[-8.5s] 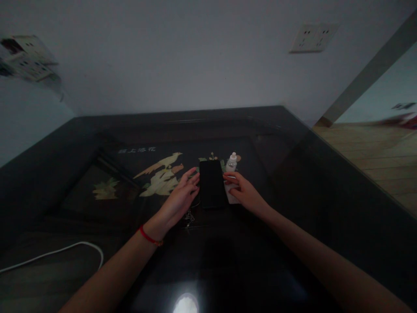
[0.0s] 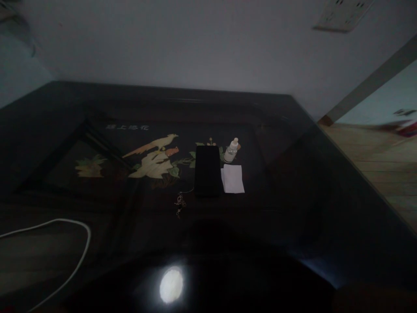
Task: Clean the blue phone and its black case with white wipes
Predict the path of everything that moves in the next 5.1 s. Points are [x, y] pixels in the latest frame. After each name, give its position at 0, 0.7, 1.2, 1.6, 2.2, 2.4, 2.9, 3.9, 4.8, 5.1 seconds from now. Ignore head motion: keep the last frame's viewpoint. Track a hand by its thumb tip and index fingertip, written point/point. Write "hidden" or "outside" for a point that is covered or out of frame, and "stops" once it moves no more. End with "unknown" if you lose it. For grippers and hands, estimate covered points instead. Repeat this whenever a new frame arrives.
blue smartphone: [208, 170] [208, 170] [208, 170] [209, 171] [209, 169] [208, 169] [209, 169] [208, 171] [216, 185] [216, 185]

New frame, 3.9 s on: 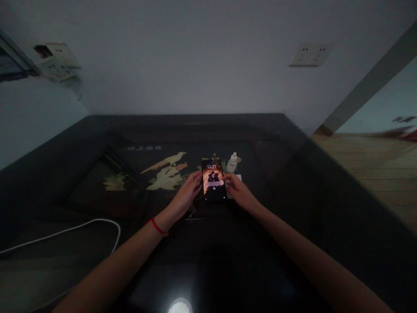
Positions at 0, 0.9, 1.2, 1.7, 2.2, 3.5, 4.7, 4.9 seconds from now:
blue smartphone: [213, 180] [220, 186] stops
white bottle cap: [234, 156] [234, 154] [234, 154] [234, 154] [233, 154] [243, 146] [234, 155] [234, 155]
left hand: [201, 179]/[203, 172] [235, 166]/[230, 163] [234, 165]/[229, 162] [234, 165]/[230, 162] [234, 165]/[230, 162] [234, 165]/[230, 162] [227, 165]/[222, 159] [206, 171]/[199, 176]
right hand: [227, 188]/[221, 180] [230, 156]/[234, 157] [231, 157]/[229, 152] [234, 155]/[231, 152] [234, 149]/[233, 151] [246, 141]/[244, 142] [234, 186]/[245, 190] [229, 184]/[241, 183]

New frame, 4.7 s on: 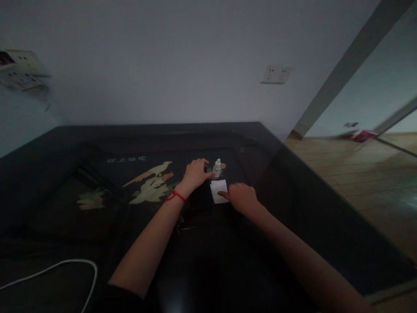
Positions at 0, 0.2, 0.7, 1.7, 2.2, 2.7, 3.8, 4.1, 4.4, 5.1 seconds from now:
blue smartphone: [203, 196] [203, 196] [203, 196] [198, 195] [184, 188] [183, 190] [185, 194] [185, 195] [184, 195] [182, 199]
black phone case: hidden [201, 189] [201, 189] [193, 202] [183, 192] [181, 194] [183, 198] [183, 198] [183, 198] [181, 202]
left hand: [213, 172]/[208, 166] [192, 179]/[186, 185] [193, 186]/[187, 189] [185, 199]/[183, 186] unknown
right hand: [220, 191]/[231, 194] [216, 190]/[226, 188] [218, 185]/[225, 185] [210, 180]/[204, 173] [209, 195]/[203, 174] [208, 198]/[198, 182] [211, 193]/[200, 188] [212, 194]/[201, 189] [213, 195]/[201, 190] [209, 202]/[195, 192]

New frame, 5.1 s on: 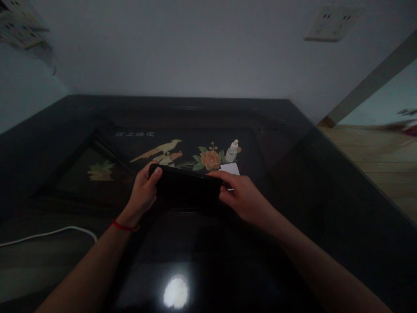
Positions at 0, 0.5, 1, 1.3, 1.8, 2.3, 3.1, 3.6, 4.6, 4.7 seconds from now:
blue smartphone: [187, 187] [185, 190] [199, 170] [204, 192] [200, 191] [196, 181] [206, 179] stops
black phone case: [187, 187] [185, 190] [198, 163] [199, 188] [193, 189] [183, 178] [172, 176] [171, 173] [177, 176] [177, 176]
right hand: [220, 191]/[204, 177] [217, 188]/[202, 179] [224, 162]/[227, 143] [219, 159]/[216, 153] [205, 165]/[213, 157] [193, 175]/[207, 139] [201, 165]/[212, 136] [203, 156]/[212, 135] [189, 159]/[202, 144] [187, 159]/[202, 144]

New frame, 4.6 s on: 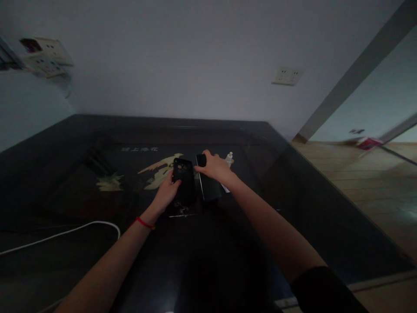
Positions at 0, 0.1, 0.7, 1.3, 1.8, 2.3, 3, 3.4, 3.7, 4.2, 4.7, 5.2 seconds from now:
blue smartphone: [209, 182] [209, 183] [209, 183] [220, 178] stops
white bottle cap: [231, 155] [231, 155] [231, 155] [229, 156] [227, 154] [229, 155] [236, 156] [231, 162] [236, 147] [228, 155] stops
left hand: [182, 180]/[181, 170] [181, 179]/[179, 171] [181, 181]/[176, 171] [221, 167]/[219, 158] [228, 165]/[225, 162] [229, 166]/[225, 162] [227, 164]/[224, 159] [226, 163]/[224, 160] [227, 165]/[224, 160] [229, 165]/[226, 161] [229, 166]/[226, 161] [206, 162]/[203, 153]
right hand: [195, 167]/[203, 155] [193, 167]/[203, 155] [199, 165]/[204, 160] [230, 152]/[231, 152] [227, 155]/[224, 153] [229, 155]/[226, 155] [237, 152]/[235, 151] [232, 158]/[231, 159] [239, 144]/[237, 143] [228, 154]/[225, 155] [225, 150]/[232, 156] [228, 182]/[236, 180]

